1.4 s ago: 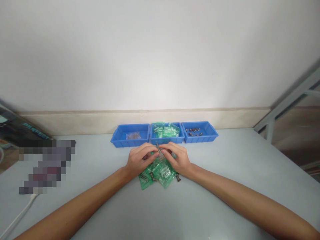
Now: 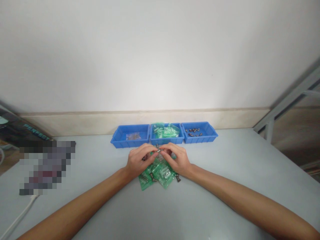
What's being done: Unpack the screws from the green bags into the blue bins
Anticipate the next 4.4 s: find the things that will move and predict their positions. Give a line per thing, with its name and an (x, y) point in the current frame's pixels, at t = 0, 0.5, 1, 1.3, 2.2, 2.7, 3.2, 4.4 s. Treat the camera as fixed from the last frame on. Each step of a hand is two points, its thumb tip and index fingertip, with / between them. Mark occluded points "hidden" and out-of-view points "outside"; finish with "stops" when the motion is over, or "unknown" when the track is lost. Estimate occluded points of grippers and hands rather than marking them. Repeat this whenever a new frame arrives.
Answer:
left hand: (157, 152)/(157, 151) (157, 152)/(158, 149) (156, 151)/(157, 149) (154, 149)/(155, 148) (154, 149)/(156, 147) (157, 153)/(155, 149) (155, 150)/(155, 147) (150, 147)/(154, 147)
right hand: (161, 152)/(158, 150) (161, 152)/(159, 149) (161, 152)/(157, 150) (162, 151)/(157, 148) (163, 152)/(157, 151) (160, 154)/(157, 153) (163, 147)/(161, 149) (165, 153)/(165, 156)

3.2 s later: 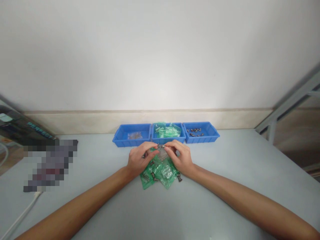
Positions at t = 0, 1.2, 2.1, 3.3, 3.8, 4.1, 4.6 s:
left hand: (157, 151)/(157, 147) (152, 148)/(156, 147) (156, 147)/(155, 149) (159, 151)/(158, 153) (160, 152)/(160, 152) (160, 152)/(156, 156) (161, 154)/(160, 154)
right hand: (165, 148)/(163, 149) (167, 153)/(167, 157) (164, 147)/(165, 149) (163, 149)/(162, 153) (163, 150)/(162, 154) (162, 153)/(160, 150) (164, 151)/(163, 153)

